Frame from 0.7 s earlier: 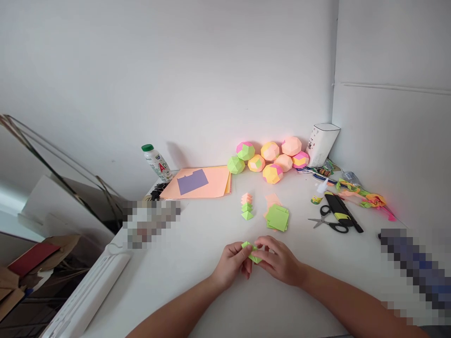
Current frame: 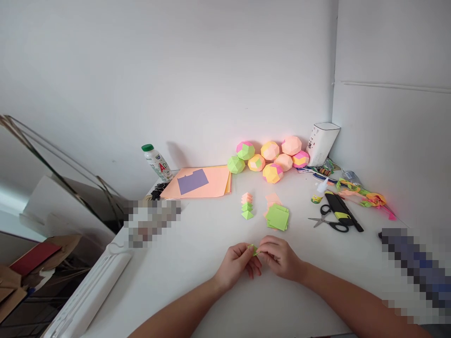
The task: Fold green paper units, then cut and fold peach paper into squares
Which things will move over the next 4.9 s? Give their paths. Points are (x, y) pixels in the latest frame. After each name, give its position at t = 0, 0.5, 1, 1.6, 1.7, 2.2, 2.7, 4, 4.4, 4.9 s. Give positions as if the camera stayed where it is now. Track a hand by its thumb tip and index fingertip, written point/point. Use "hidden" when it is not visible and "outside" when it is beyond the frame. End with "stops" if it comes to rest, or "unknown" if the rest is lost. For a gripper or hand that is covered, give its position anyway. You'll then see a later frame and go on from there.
left hand: (258, 245)/(257, 259) (262, 257)/(261, 263) (260, 249)/(263, 259) (261, 250)/(263, 260) (263, 252)/(262, 259) (263, 255)/(259, 262) (261, 252)/(254, 260) (256, 244)/(259, 244) (260, 249)/(264, 243) (260, 254)/(258, 234)
right hand: (262, 253)/(257, 259) (256, 252)/(260, 253) (257, 251)/(256, 254) (257, 253)/(259, 253) (257, 251)/(262, 253) (259, 251)/(263, 254) (262, 258)/(264, 257) (260, 251)/(258, 254) (259, 248)/(261, 249) (258, 255)/(259, 253)

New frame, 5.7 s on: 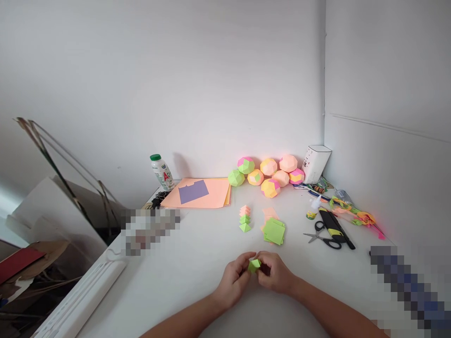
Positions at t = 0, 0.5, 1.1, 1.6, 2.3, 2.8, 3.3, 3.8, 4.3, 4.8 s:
left hand: (251, 272)/(257, 257) (254, 270)/(254, 252) (251, 252)/(249, 260) (253, 260)/(256, 254) (253, 264)/(255, 251) (255, 262)/(251, 268) (255, 263)/(246, 270) (255, 263)/(249, 269) (253, 268)/(249, 272) (252, 264)/(246, 268)
right hand: (260, 275)/(259, 274) (256, 263)/(257, 261) (255, 275)/(253, 270) (253, 266)/(254, 267) (255, 259)/(257, 250) (254, 265)/(259, 268) (255, 263)/(258, 267) (255, 262)/(260, 267) (258, 270)/(261, 268) (258, 267)/(259, 265)

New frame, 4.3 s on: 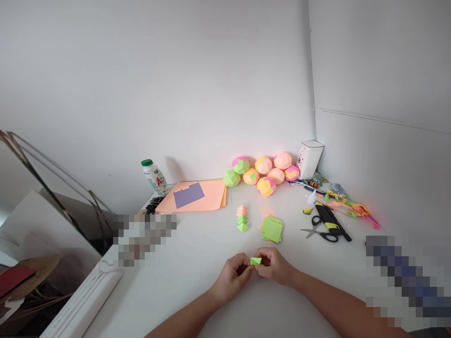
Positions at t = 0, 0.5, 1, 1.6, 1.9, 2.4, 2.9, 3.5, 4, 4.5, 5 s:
folded green paper unit: (256, 261) (256, 259) (254, 258) (252, 256) (249, 259) (250, 255) (250, 256) (249, 245) (240, 233) stops
left hand: (252, 267)/(248, 272) (251, 264)/(245, 268) (253, 264)/(244, 271) (251, 259)/(241, 269) (247, 254)/(241, 268) (245, 249)/(242, 262) (249, 252)/(249, 256) (245, 254)/(244, 246) unknown
right hand: (257, 269)/(260, 267) (257, 266)/(258, 264) (257, 267)/(259, 266) (258, 262)/(259, 263) (257, 261)/(250, 252) (255, 254)/(252, 262) (254, 254)/(255, 258) (256, 245)/(257, 248) (247, 230)/(245, 235) (257, 227)/(253, 228) (274, 239)/(270, 238)

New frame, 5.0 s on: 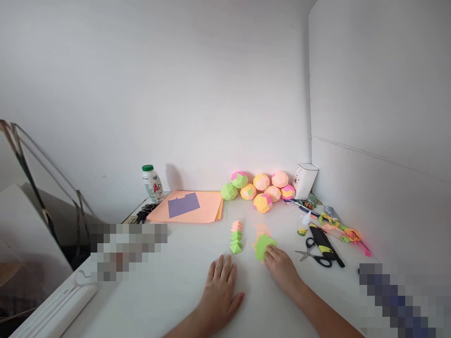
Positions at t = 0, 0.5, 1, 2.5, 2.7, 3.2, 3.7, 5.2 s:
green paper square: (264, 247) (254, 271) (251, 280) (253, 288) (253, 288) (253, 287) (252, 282) (243, 273)
left hand: (242, 293)/(237, 266) (242, 274)/(247, 271) (248, 284)/(248, 274) (251, 288)/(248, 296) (251, 288)/(247, 297) (251, 287)/(247, 296) (249, 288)/(247, 294) (244, 281)/(236, 294)
right hand: (267, 260)/(263, 259) (261, 272)/(255, 280) (250, 290)/(250, 296) (248, 288)/(250, 293) (248, 288)/(251, 294) (248, 288)/(250, 293) (250, 294)/(249, 284) (258, 280)/(257, 262)

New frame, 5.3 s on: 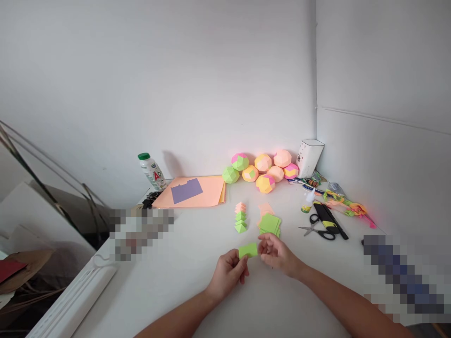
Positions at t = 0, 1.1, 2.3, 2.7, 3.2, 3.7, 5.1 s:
green paper square: (248, 251) (252, 254) (252, 261) (254, 260) (251, 256) (254, 253) (252, 253)
left hand: (250, 255)/(244, 266) (253, 259)/(246, 271) (251, 261)/(251, 257) (251, 255)/(246, 266) (248, 249)/(246, 260) (252, 256)/(251, 266) (253, 257)/(250, 265)
right hand: (261, 257)/(259, 240) (257, 260)/(255, 257) (255, 274)/(250, 256) (261, 254)/(257, 246) (256, 271)/(252, 265) (255, 260)/(257, 264) (255, 255)/(261, 264)

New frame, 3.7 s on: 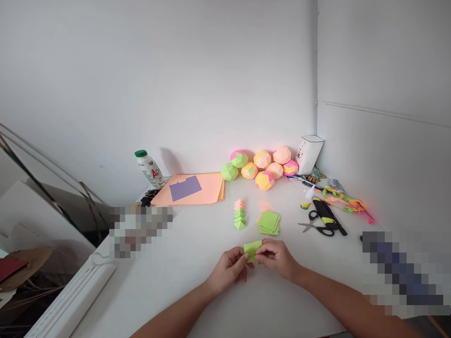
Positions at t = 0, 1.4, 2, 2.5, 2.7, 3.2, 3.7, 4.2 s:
left hand: (251, 253)/(250, 262) (252, 254)/(249, 262) (253, 256)/(249, 266) (253, 259)/(247, 268) (254, 265)/(248, 271) (252, 258)/(246, 264) (252, 264)/(245, 267) (254, 263)/(248, 267)
right hand: (255, 257)/(256, 260) (254, 252)/(261, 261) (254, 252)/(261, 262) (255, 263)/(259, 264) (258, 267)/(261, 265) (258, 261)/(256, 256) (258, 262)/(261, 262) (256, 265)/(260, 266)

